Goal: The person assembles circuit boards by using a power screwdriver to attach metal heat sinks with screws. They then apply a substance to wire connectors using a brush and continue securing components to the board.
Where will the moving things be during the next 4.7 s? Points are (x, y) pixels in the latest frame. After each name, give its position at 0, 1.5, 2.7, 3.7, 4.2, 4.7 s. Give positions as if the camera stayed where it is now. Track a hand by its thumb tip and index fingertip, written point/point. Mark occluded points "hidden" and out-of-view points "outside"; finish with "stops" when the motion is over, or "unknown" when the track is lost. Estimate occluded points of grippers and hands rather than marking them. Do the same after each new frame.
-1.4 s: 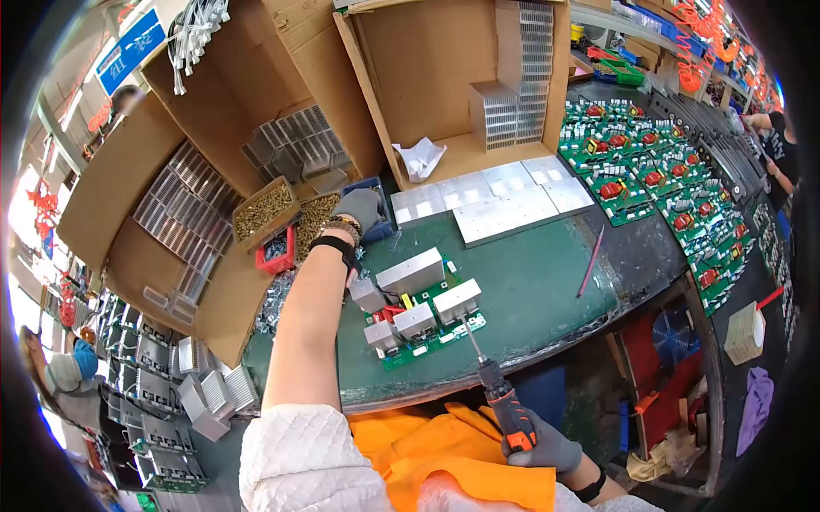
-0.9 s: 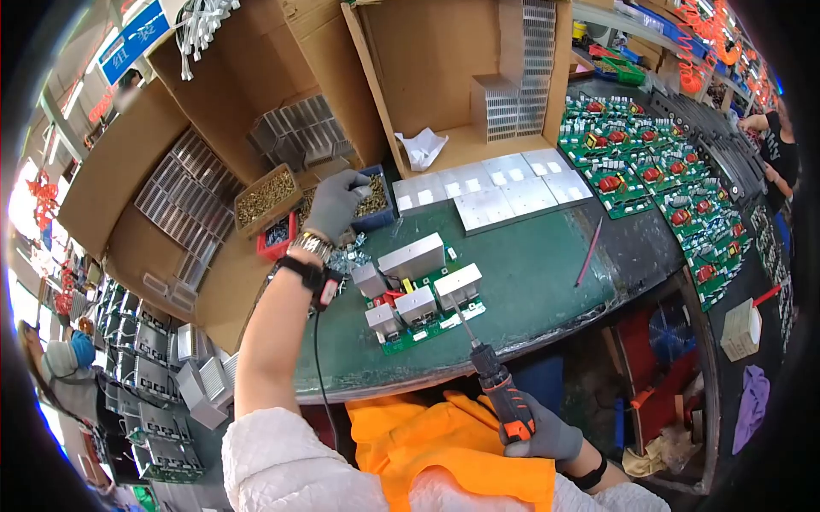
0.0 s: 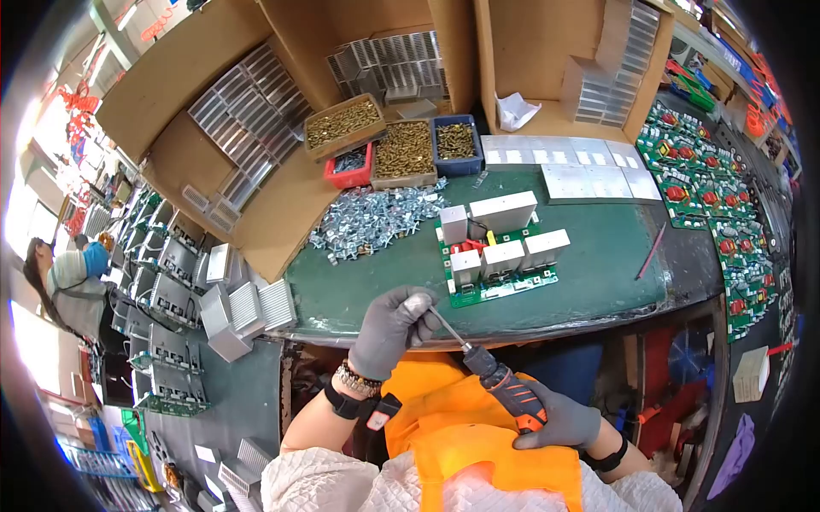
orange and black power screwdriver: (509, 388) (523, 389) (508, 391) (510, 384) (490, 388) (496, 389)
brass screw: hidden (459, 295) (439, 279) hidden hidden hidden
left hand: (423, 295)/(432, 301) (348, 244)/(345, 232) (432, 284)/(432, 277) (459, 287)/(469, 246) stops
right hand: (514, 447)/(511, 388) (523, 448)/(525, 391) (507, 449)/(512, 391) (498, 434)/(508, 391) (480, 438)/(483, 413) (487, 438)/(485, 406)

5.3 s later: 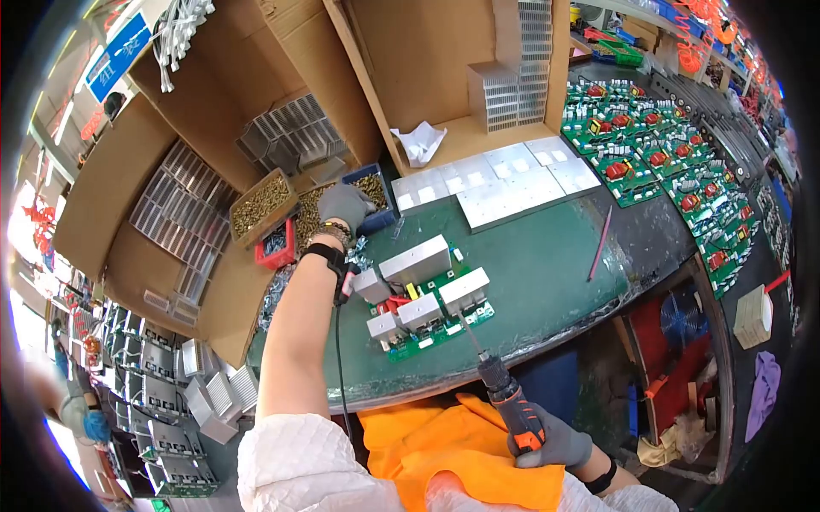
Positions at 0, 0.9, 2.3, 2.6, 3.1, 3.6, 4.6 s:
orange and black power screwdriver: (511, 404) (485, 392) (516, 379) (508, 389) (510, 402) (532, 408) (525, 394)
brass screw: hidden (391, 281) (444, 263) (426, 271) (429, 286) (481, 312) hidden
left hand: (370, 207)/(363, 202) (379, 264)/(394, 273) (384, 245)/(381, 239) (399, 246)/(395, 244) (415, 301)/(411, 299) (469, 328)/(472, 325) (461, 306)/(467, 302)
right hand: (515, 464)/(509, 411) (488, 454)/(485, 384) (514, 438)/(513, 379) (509, 450)/(509, 385) (510, 461)/(509, 400) (532, 458)/(532, 415) (529, 440)/(522, 404)

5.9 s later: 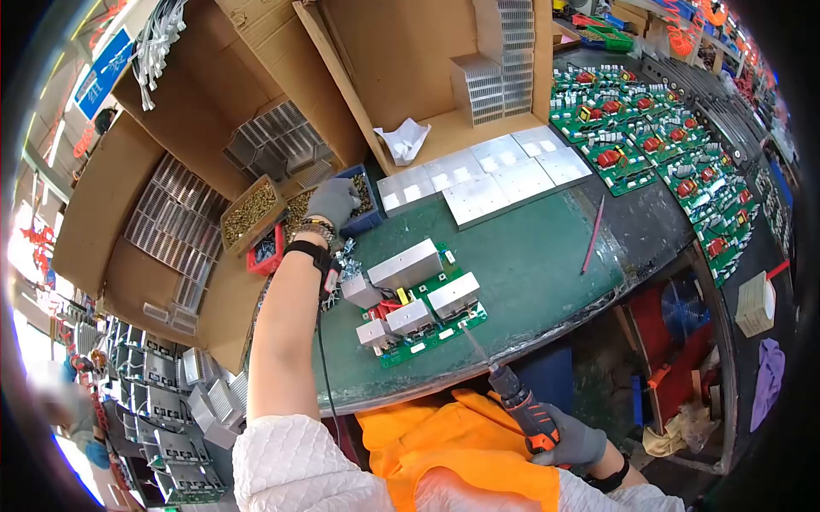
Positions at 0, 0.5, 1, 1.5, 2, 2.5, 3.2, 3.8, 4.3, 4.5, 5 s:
orange and black power screwdriver: (525, 410) (509, 406) (503, 418) (518, 433) (522, 404) (512, 402) (509, 402) (519, 397) (519, 396) (520, 395) (552, 416)
green circuit board with heat sinks: (413, 302) (413, 302) (413, 302) (413, 302) (422, 297) (424, 298) (432, 296) (441, 294) (448, 294) (447, 293) (434, 301)
left hand: (359, 204)/(355, 197) (394, 269)/(400, 263) (397, 319)/(406, 316) (438, 361)/(432, 355) (446, 331)/(447, 273) (443, 323)/(446, 272) (451, 324)/(449, 275) (464, 321)/(446, 285) (469, 321)/(450, 284) (468, 321)/(451, 283) (443, 295)/(431, 277)
right hand: (529, 465)/(525, 410) (512, 469)/(512, 399) (508, 475)/(504, 406) (526, 489)/(514, 430) (523, 451)/(526, 407) (515, 449)/(514, 407) (516, 450)/(503, 419) (521, 445)/(518, 405) (521, 442)/(516, 407) (531, 439)/(512, 418) (552, 457)/(541, 417)

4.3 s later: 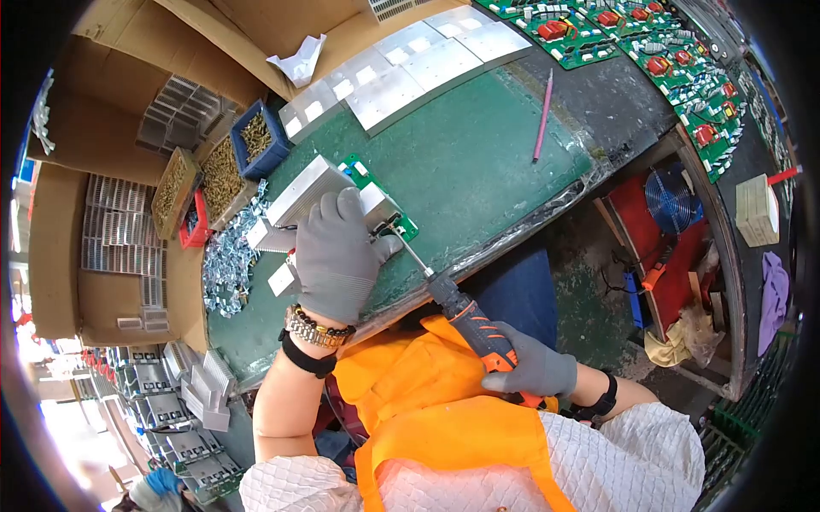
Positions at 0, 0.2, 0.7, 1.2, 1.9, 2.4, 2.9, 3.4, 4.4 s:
orange and black power screwdriver: (475, 326) (475, 326) (518, 349) (400, 191) (382, 179) stops
green circuit board with heat sinks: (333, 220) (332, 220) (329, 218) (304, 288) (296, 254) stops
black and white wires with connectors: hidden hidden hidden hidden hidden hidden (93, 230) (265, 253) (315, 353)
left hand: (392, 243)/(353, 204) (392, 244)/(355, 202) (332, 222)/(310, 204) (231, 328)/(248, 305) (251, 370)/(246, 361) (236, 400)/(231, 393) (91, 408)/(101, 291) (168, 190)/(183, 166) (308, 294)/(377, 279)
right hand: (484, 387)/(478, 338) (493, 383)/(473, 354) (522, 406)/(505, 353) (427, 225)/(411, 164) unknown

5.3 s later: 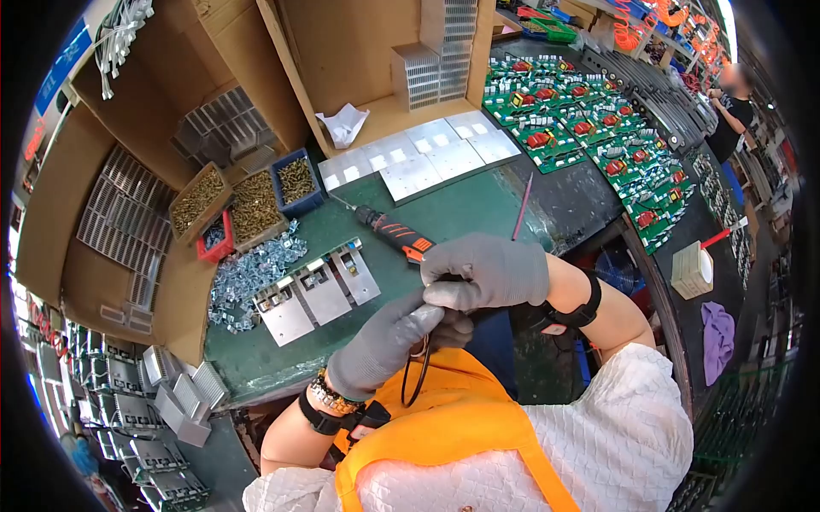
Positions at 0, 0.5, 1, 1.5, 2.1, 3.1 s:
black and white wires with connectors: (418, 352) (433, 314) (434, 286) (454, 290) (517, 292) (563, 304)
red-handled brush: (717, 237) (717, 237) (717, 237) (717, 237) (726, 236) (715, 293)
left hand: (433, 294)/(458, 302) (429, 303)/(443, 326) (433, 291)/(437, 280) (484, 280)/(478, 270) (587, 281)/(581, 285) (625, 282)/(622, 286)
right hand: (431, 297)/(440, 288) (426, 299)/(431, 293) (448, 268)/(455, 262) (501, 262)/(499, 259) (706, 239)/(709, 234) (730, 270)/(716, 260)

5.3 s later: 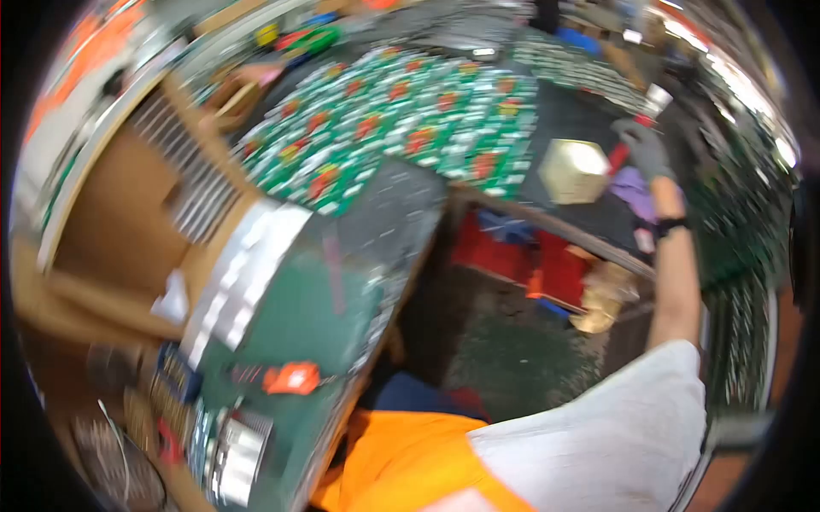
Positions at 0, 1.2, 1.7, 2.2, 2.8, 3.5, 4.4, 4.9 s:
orange and black power screwdriver: (278, 378) (296, 385) (249, 413) (222, 441) (220, 483) (238, 388) (237, 368) (182, 436)
brass screw: hidden hidden hidden hidden hidden (214, 477) (215, 457) (170, 503)

